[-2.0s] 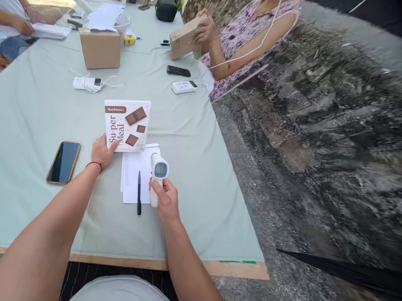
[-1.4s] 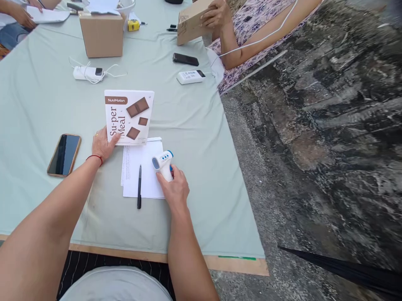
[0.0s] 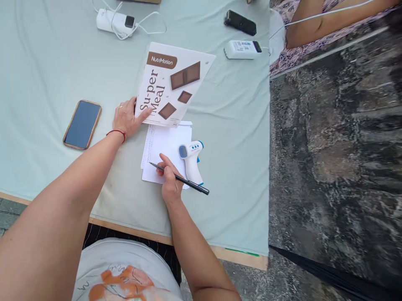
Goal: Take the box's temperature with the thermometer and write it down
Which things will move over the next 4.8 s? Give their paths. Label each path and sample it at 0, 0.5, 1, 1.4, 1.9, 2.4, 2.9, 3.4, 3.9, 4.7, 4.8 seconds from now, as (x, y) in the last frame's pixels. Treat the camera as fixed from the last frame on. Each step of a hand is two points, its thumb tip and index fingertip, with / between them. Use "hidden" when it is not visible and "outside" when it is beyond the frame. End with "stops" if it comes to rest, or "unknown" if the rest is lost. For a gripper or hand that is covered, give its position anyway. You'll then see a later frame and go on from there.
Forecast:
black pen: (180, 178) (176, 176) (173, 176) (173, 176) (173, 178) (173, 176) (175, 176) (175, 176) (175, 176) (177, 180) (170, 178)
right hand: (167, 167)/(157, 158) (155, 168)/(152, 167) (154, 167)/(151, 167) (154, 168)/(151, 168) (155, 168)/(151, 169) (155, 168)/(153, 169) (155, 168)/(153, 169) (156, 168)/(154, 169) (156, 169)/(154, 169) (160, 166)/(157, 165) (165, 165)/(160, 158)

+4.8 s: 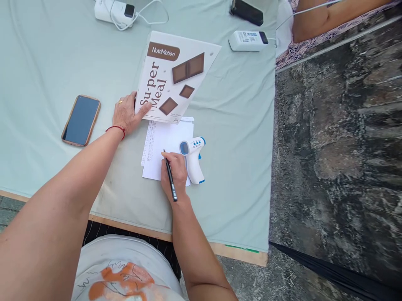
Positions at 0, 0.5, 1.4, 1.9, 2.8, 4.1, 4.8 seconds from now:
white and blue infrared thermometer: (193, 158) (192, 154) (183, 91) (184, 92) (191, 146) (191, 152) (193, 159)
black pen: (170, 176) (157, 168) (157, 168) (157, 168) (157, 168) (157, 168) (166, 169)
left hand: (152, 102)/(143, 98) (149, 102)/(141, 99) (142, 104)/(135, 101) (141, 104)/(135, 100) (142, 101)/(135, 100) (145, 101)/(137, 99) (148, 102)/(139, 99)
right hand: (165, 162)/(160, 155) (184, 157)/(200, 149) (179, 97)/(171, 109) (179, 98)/(168, 109) (184, 153)/(177, 151) (184, 155)/(196, 151) (161, 165)/(165, 154)

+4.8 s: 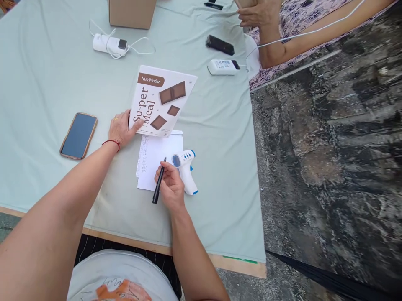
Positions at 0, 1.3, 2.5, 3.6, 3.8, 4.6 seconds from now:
black pen: (160, 181) (167, 187) stops
right hand: (156, 177)/(159, 166) (148, 177)/(146, 178) stops

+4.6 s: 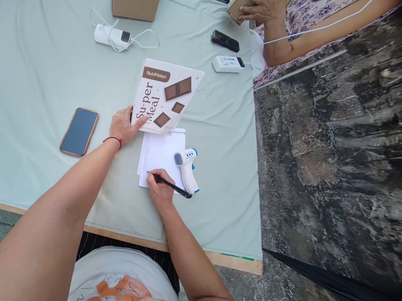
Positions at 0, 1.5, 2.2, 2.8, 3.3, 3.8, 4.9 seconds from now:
white and blue infrared thermometer: (187, 168) (183, 152) (177, 107) (177, 107) (177, 152) (176, 167) (183, 158)
black pen: (170, 185) (140, 175) stops
right hand: (152, 175)/(150, 176) (176, 156)/(178, 153) (164, 113)/(164, 115) (164, 112)/(164, 114) (169, 160)/(164, 158) (166, 175)/(163, 174) (178, 166)/(181, 160)

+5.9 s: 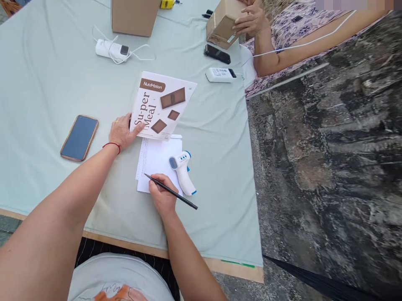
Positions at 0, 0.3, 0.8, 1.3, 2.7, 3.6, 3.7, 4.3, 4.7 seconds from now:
white and blue infrared thermometer: (183, 171) (183, 171) (183, 171) (183, 171) (183, 171) (183, 171) (183, 171) (177, 163) (178, 121)
black pen: (171, 191) (167, 190) (166, 190) (167, 190) (167, 190) (167, 194) (160, 188) (148, 182) (148, 182)
right hand: (152, 181)/(151, 179) (149, 181)/(148, 182) (149, 182)/(148, 184) (149, 181)/(148, 184) (150, 182)/(149, 185) (158, 179)/(154, 176) (162, 179)/(155, 170) (173, 167)/(179, 166) (175, 124)/(170, 132)

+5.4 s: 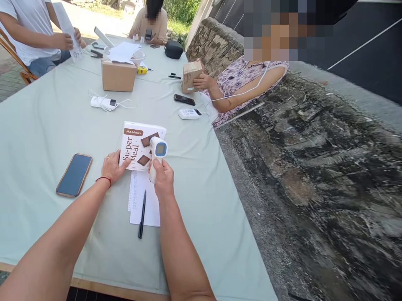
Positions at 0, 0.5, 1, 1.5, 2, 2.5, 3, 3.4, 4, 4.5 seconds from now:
white and blue infrared thermometer: (156, 156) (154, 156) (166, 196) (170, 200) (171, 196) (171, 204) stops
black pen: (143, 215) (143, 215) (143, 215) (143, 215) (143, 215) (144, 215) (157, 224) (167, 224) (160, 226) (159, 226)
right hand: (154, 159)/(152, 165) (152, 157)/(149, 163) (162, 202)/(160, 203) (165, 207)/(163, 204) (165, 203)/(174, 197) (144, 205)/(143, 198) (150, 213)/(152, 202) (144, 214)/(143, 211) (142, 216)/(141, 219) (142, 216)/(142, 220)

